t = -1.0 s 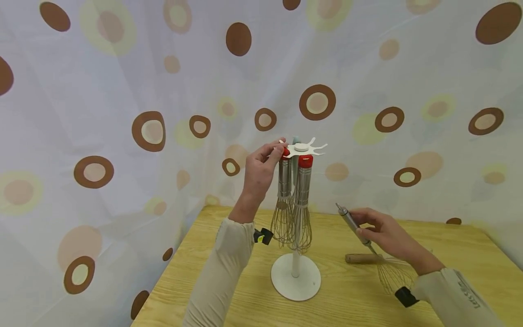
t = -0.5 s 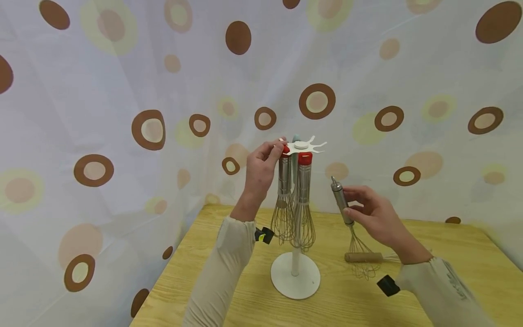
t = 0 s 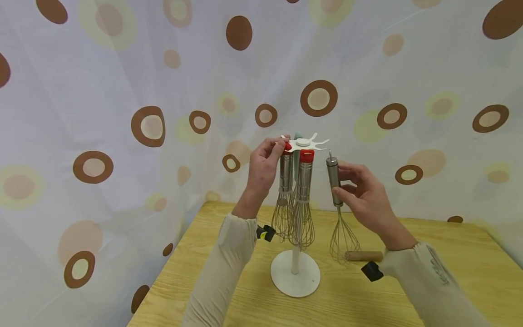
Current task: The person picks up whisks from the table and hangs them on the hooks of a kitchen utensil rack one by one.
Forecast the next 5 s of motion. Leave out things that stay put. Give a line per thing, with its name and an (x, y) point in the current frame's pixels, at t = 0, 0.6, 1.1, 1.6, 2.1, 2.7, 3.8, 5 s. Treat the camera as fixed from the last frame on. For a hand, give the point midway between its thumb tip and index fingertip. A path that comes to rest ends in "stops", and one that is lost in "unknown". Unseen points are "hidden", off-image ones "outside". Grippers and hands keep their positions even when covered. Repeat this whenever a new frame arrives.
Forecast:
steel-handled whisk: (338, 207) (335, 206) (321, 207) (317, 207) stops
wooden-handled whisk: (379, 256) (379, 256) (379, 256) (379, 256) (379, 256) (379, 256) (384, 256) (389, 245)
left hand: (291, 144) (292, 143) (293, 143) (289, 140) (294, 147) (298, 152) (294, 150) (294, 150)
right hand: (338, 178) (332, 176) (327, 178) (339, 190) (353, 222) (361, 245) (361, 252) (360, 234)

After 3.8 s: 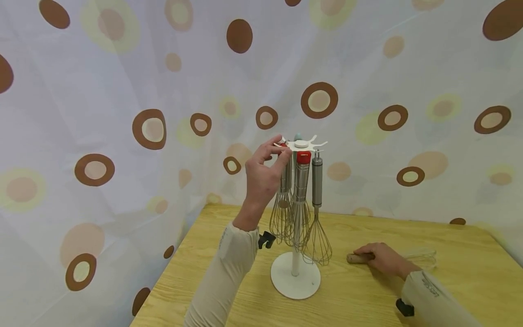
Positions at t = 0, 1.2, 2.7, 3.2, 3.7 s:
wooden-handled whisk: (384, 259) (388, 247) (321, 182) (318, 181) (312, 182)
left hand: (294, 152) (294, 152) (285, 149) stops
right hand: (362, 254) (361, 236) (330, 158) (324, 159) (318, 160)

